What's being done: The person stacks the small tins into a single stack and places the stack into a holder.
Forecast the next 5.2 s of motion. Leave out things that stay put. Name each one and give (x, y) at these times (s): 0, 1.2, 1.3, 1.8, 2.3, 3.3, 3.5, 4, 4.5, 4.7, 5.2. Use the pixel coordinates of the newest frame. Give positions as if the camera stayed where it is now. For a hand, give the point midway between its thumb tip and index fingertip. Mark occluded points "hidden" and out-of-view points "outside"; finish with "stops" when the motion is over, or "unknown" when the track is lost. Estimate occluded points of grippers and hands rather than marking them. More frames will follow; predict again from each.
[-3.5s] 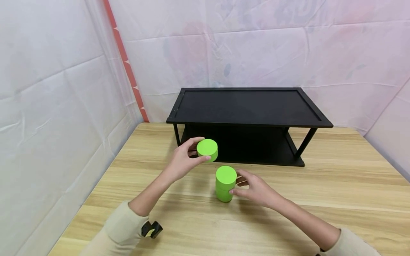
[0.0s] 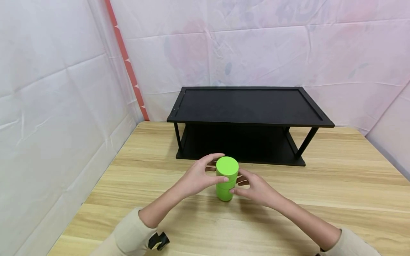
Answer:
small round green tin: (227, 169) (227, 169) (227, 169) (227, 169) (228, 168) (229, 169) (229, 168) (229, 168) (230, 165) (230, 164) (231, 161)
stack of three green tins: (225, 189) (225, 189) (225, 189) (225, 189) (226, 188) (226, 188) (227, 188) (227, 187) (227, 185) (228, 185) (230, 182)
left hand: (230, 168) (227, 193) (227, 193) (230, 193) (231, 193) (229, 194) (229, 194) (230, 194) (230, 194) (231, 193) (233, 190)
right hand: (234, 182) (233, 191) stops

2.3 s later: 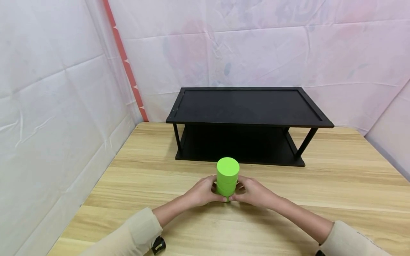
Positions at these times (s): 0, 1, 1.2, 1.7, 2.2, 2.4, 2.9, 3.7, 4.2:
small round green tin: (228, 169) (228, 170) (228, 169) (229, 168) (229, 166) (229, 165) (231, 162) (232, 159) (233, 158)
stack of three green tins: (226, 189) (226, 189) (226, 189) (226, 188) (227, 187) (228, 186) (230, 183) (231, 180) (231, 180)

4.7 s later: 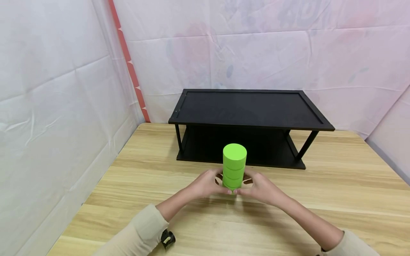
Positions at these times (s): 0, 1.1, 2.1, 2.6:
small round green tin: (234, 156) (239, 147) (245, 138) (246, 131)
stack of three green tins: (233, 178) (236, 170) (240, 161) (241, 155)
left hand: (236, 186) (238, 178) (241, 170) (243, 164)
right hand: (238, 185) (242, 177) (245, 170) (246, 165)

